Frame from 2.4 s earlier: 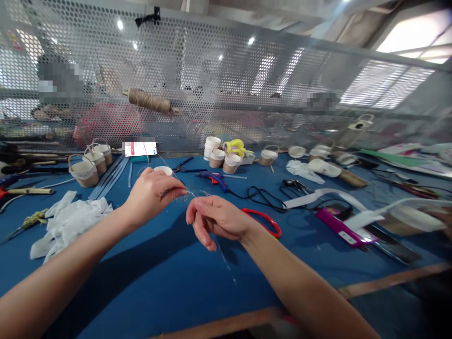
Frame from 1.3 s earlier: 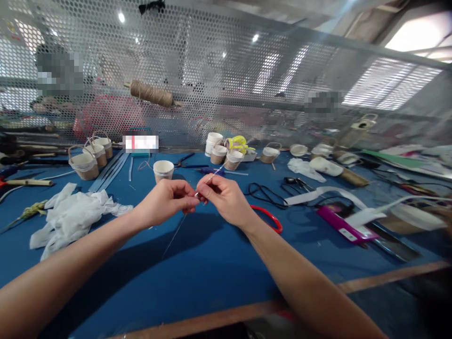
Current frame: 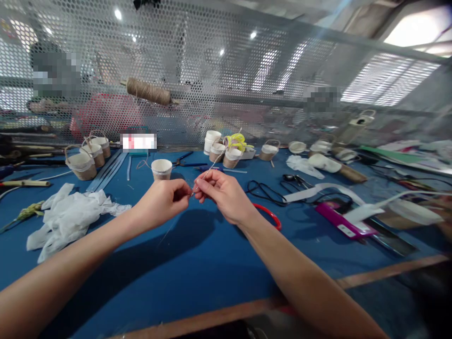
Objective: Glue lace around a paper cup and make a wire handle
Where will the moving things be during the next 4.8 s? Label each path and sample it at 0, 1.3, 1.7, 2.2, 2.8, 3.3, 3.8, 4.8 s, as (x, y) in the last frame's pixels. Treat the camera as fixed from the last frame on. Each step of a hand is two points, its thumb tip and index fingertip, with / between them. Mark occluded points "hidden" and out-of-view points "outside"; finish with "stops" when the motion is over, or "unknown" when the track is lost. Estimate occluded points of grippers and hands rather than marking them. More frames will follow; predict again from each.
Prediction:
thin wire twisted with twine: (194, 192) (196, 185) (196, 184) (196, 184) (202, 177) (196, 181) (197, 179) (202, 179)
left hand: (187, 197)/(190, 201) (183, 186)/(184, 182) (183, 182)/(186, 185) (193, 187)/(193, 185) (187, 191)/(191, 191) (186, 186)/(188, 186) (194, 180)/(195, 192) (182, 183)/(189, 182)
right hand: (195, 179)/(198, 184) (198, 176)/(203, 179) (200, 176)/(205, 178) (201, 175)/(205, 178) (207, 167)/(212, 171) (199, 175)/(204, 179) (204, 171)/(208, 175) (210, 165)/(216, 171)

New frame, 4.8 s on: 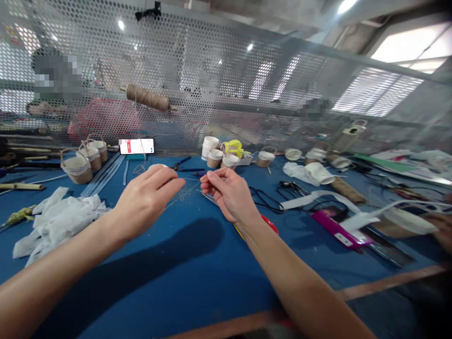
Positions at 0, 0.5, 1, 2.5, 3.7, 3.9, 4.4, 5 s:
thin wire twisted with twine: (197, 185) (194, 189) (191, 192) (194, 186) (196, 187) (195, 187) (198, 184) (206, 182)
left hand: (177, 188)/(184, 188) (183, 197)/(191, 194) (183, 200)/(189, 199) (192, 190)/(186, 199) (188, 198)/(198, 195) (190, 189)/(191, 189) (184, 196)/(189, 197) (190, 187)/(188, 192)
right hand: (206, 171)/(212, 177) (194, 184)/(201, 186) (191, 187)/(198, 189) (203, 175)/(203, 179) (201, 178)/(203, 181) (202, 178)/(205, 182) (204, 174)/(208, 179) (199, 180)/(201, 185)

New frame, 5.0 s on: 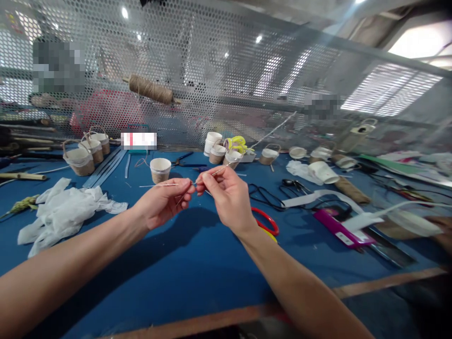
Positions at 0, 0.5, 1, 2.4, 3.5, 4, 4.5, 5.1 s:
thin wire twisted with twine: (209, 176) (199, 180) (200, 179) (199, 177) (199, 178) (204, 175) (201, 178) (207, 172)
left hand: (192, 181)/(190, 186) (188, 190)/(189, 185) (184, 188)/(191, 184) (188, 186)/(192, 188) (187, 190)/(192, 192) (186, 189)/(187, 193) (187, 188)/(190, 189) (175, 179)/(181, 167)
right hand: (202, 174)/(204, 179) (203, 171)/(207, 178) (200, 173)/(204, 179) (202, 171)/(207, 177) (201, 173)/(206, 179) (211, 166)/(216, 172) (203, 172)/(207, 178) (215, 165)/(220, 170)

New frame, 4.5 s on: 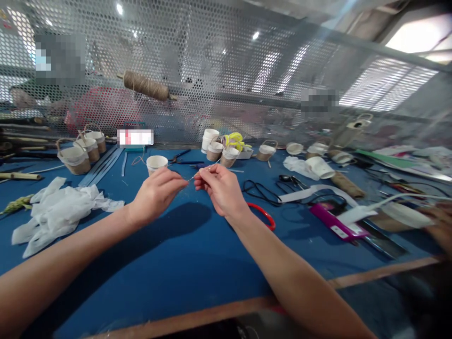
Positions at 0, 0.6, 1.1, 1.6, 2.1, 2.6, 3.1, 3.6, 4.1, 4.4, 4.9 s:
thin wire twisted with twine: (197, 174) (204, 169) (197, 175) (200, 173) (201, 174) (201, 174) (196, 178) (191, 173) (187, 168) (189, 166) (197, 174)
left hand: (183, 185)/(187, 186) (172, 176)/(177, 164) (183, 187)/(188, 190) (178, 177)/(176, 159) (173, 186)/(181, 191) (181, 189)/(187, 187) (177, 189)/(185, 185) (179, 179)/(178, 182) (174, 174)/(175, 176) (174, 175)/(176, 177) (173, 182)/(181, 180)
right hand: (199, 169)/(204, 174) (212, 162)/(217, 167) (198, 168)/(203, 174) (202, 167)/(207, 172) (201, 167)/(208, 173) (201, 168)/(208, 173) (197, 170)/(202, 176) (193, 168)/(198, 173) (190, 160)/(196, 166) (191, 160)/(197, 165) (200, 167)/(208, 173)

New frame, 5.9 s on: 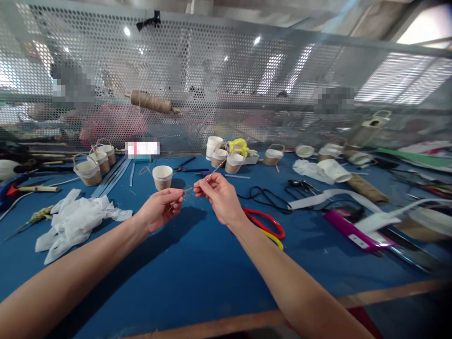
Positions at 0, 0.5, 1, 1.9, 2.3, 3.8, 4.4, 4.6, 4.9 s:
left hand: (184, 193)/(182, 194) (190, 202)/(192, 202) (188, 201)/(189, 201) (189, 197)/(184, 202) (189, 196)/(186, 201) (186, 193)/(186, 201) (183, 197)/(189, 191) (187, 197)/(190, 196) (189, 190)/(189, 197)
right hand: (200, 180)/(205, 183) (205, 178)/(211, 184) (209, 174)/(211, 180) (201, 180)/(204, 186) (196, 183)/(200, 189) (195, 185)/(201, 188) (198, 182)/(204, 186) (193, 187)/(200, 188) (197, 186)/(203, 188)

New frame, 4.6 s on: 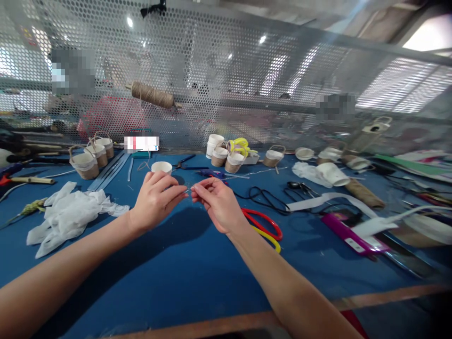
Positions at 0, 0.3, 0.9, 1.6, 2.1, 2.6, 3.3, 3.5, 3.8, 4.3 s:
left hand: (187, 194)/(190, 193) (189, 187)/(189, 194) (184, 197)/(193, 198) (189, 189)/(187, 193) (186, 197)/(188, 190) (190, 191)/(190, 194) (185, 197)/(192, 194) (191, 195)/(190, 194) (186, 187)/(180, 183) (190, 194)/(190, 196)

